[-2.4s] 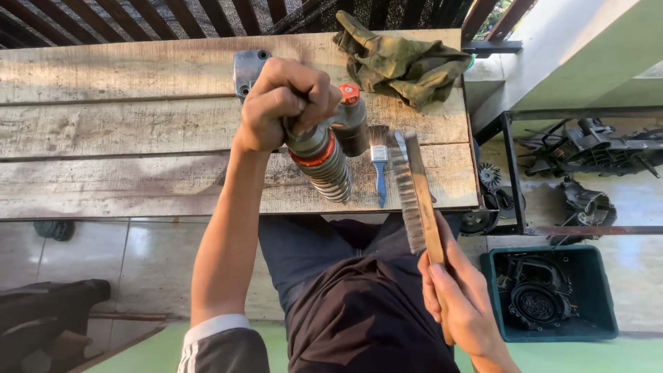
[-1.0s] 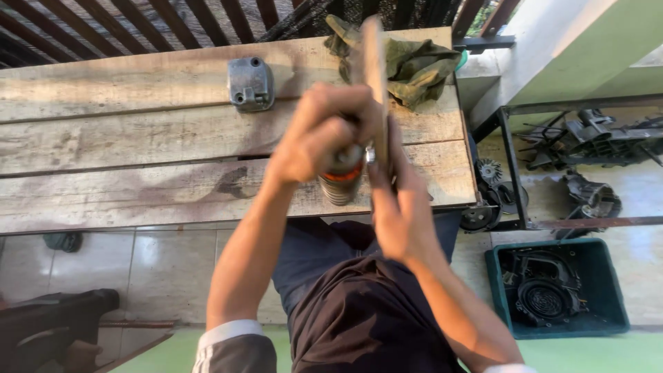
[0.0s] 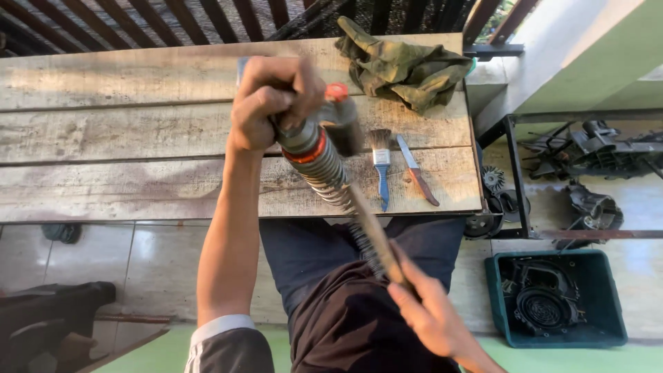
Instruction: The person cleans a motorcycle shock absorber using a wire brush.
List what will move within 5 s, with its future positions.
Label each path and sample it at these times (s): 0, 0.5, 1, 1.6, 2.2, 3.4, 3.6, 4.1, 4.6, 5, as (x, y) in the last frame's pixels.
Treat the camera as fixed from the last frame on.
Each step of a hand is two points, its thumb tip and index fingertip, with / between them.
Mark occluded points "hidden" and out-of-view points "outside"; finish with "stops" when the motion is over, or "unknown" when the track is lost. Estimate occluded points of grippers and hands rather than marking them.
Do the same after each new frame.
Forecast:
shock absorber with orange collar: (314, 146) (304, 151) (333, 170) (336, 154) (315, 151) (328, 164) (325, 161) (337, 166) (330, 154) (322, 152)
wooden-handled wire brush: (371, 236) (381, 203) (363, 104) (376, 178) (358, 201) (356, 122) (353, 145) (369, 164) (380, 192) (369, 188)
left hand: (283, 99)/(290, 109) (256, 87)/(275, 121) (330, 101)/(326, 138) (319, 75)/(331, 112) (269, 78)/(293, 117) (306, 97)/(320, 133) (301, 84)/(317, 126) (314, 102)/(328, 140) (300, 85)/(310, 127) (285, 83)/(302, 125)
right hand: (389, 292)/(388, 245) (390, 261)/(397, 212) (359, 173)/(380, 120) (381, 241)/(396, 191) (374, 256)/(383, 208) (359, 188)/(381, 138) (355, 212)/(376, 161) (366, 234)/(386, 186) (394, 253)/(401, 203) (383, 248)/(391, 201)

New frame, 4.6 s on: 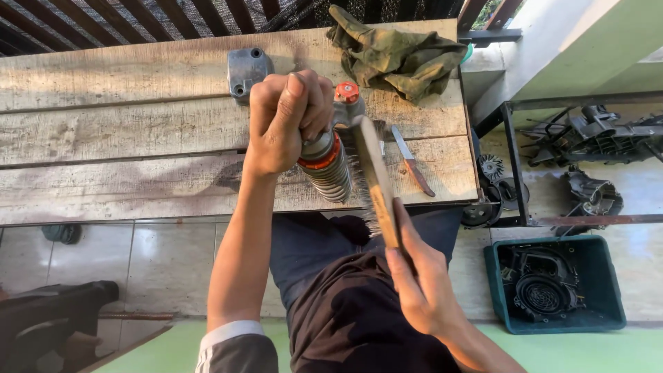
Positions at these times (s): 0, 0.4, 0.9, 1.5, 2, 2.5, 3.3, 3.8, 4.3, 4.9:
shock absorber with orange collar: (325, 151) (318, 149) (317, 153) (319, 153) (319, 157) (315, 156) (320, 158) (318, 159) (322, 158) (308, 153)
wooden-handled wire brush: (377, 189) (367, 185) (372, 198) (379, 207) (377, 198) (378, 204) (386, 193) (384, 194) (364, 139) (338, 135)
left hand: (293, 81)/(305, 124) (278, 79)/(297, 122) (280, 85)/(299, 127) (285, 84)/(301, 128) (286, 93)/(304, 133) (280, 92)/(301, 133) (301, 97)/(314, 137) (290, 99)/(309, 137) (297, 89)/(318, 128) (261, 81)/(287, 119)
right hand: (392, 250)/(398, 199) (380, 246)/(389, 198) (396, 256)/(400, 210) (401, 264)/(405, 219) (399, 256)/(404, 210) (404, 263)/(406, 217) (408, 252)/(410, 205) (406, 253)/(407, 206) (364, 216)/(383, 168) (353, 201)/(362, 151)

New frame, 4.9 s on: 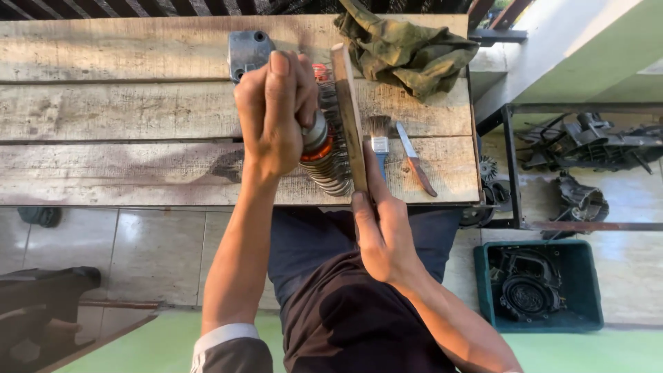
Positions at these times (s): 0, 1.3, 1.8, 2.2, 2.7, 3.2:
shock absorber with orange collar: (319, 143) (331, 146) (324, 144) (307, 138) (336, 144) (322, 132)
wooden-handled wire brush: (348, 124) (359, 129) (358, 141) (341, 126) (372, 116) (415, 199)
left hand: (275, 62)/(298, 105) (299, 65)/(312, 113) (283, 64)/(301, 110) (248, 55)/(275, 108) (327, 63)/(337, 115) (269, 46)/(272, 104)
right hand: (361, 195)/(372, 143) (362, 208)/(386, 153) (358, 225)/(370, 173) (353, 200)/(366, 147) (367, 207)/(391, 155) (417, 253)/(435, 201)

